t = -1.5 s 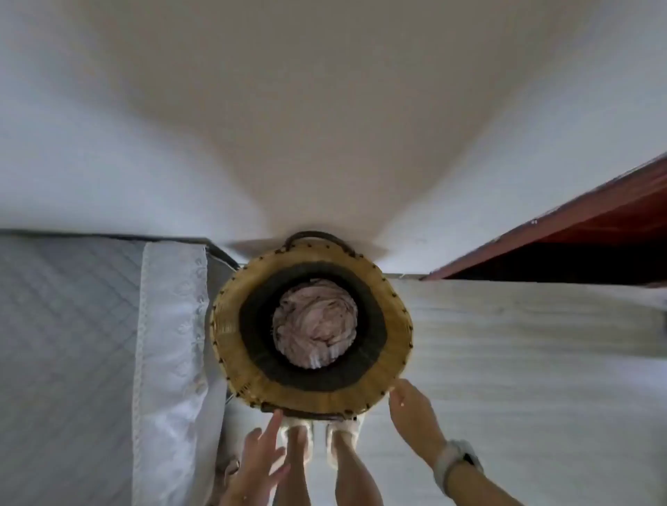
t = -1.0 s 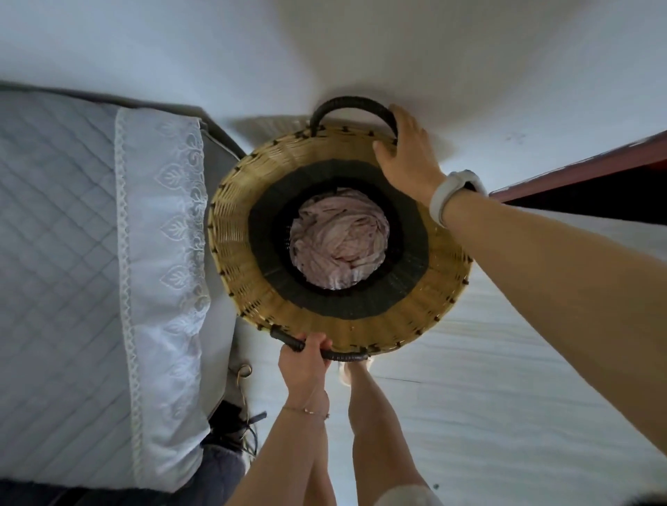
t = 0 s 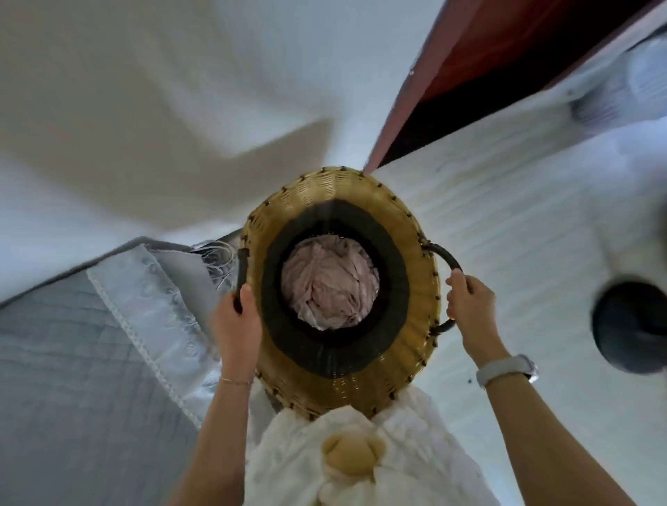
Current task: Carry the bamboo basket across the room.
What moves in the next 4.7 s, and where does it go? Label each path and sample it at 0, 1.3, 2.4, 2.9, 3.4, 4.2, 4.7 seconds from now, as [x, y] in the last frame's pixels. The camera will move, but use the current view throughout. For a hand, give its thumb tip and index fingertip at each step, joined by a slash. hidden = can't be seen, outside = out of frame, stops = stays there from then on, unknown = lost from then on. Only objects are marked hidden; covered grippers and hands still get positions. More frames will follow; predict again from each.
woven bamboo basket with pink clothes: [338, 290] outside outside outside outside outside outside
left hand: [242, 281]/[251, 306] outside outside outside outside outside outside
right hand: [454, 268]/[441, 284] outside outside outside outside outside outside

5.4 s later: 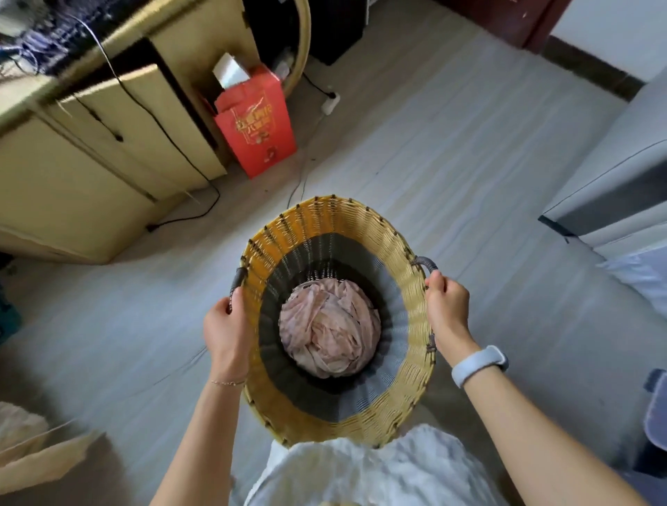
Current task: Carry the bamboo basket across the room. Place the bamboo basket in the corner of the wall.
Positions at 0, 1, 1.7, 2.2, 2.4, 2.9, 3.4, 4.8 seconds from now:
woven bamboo basket with pink clothes: [336, 321] [474, 27] outside outside outside outside outside [646, 5]
left hand: [234, 290]/[248, 313] outside/[411, 6] outside outside outside outside outside outside
right hand: [435, 275]/[422, 293] [561, 44]/[541, 60] outside outside outside outside outside outside

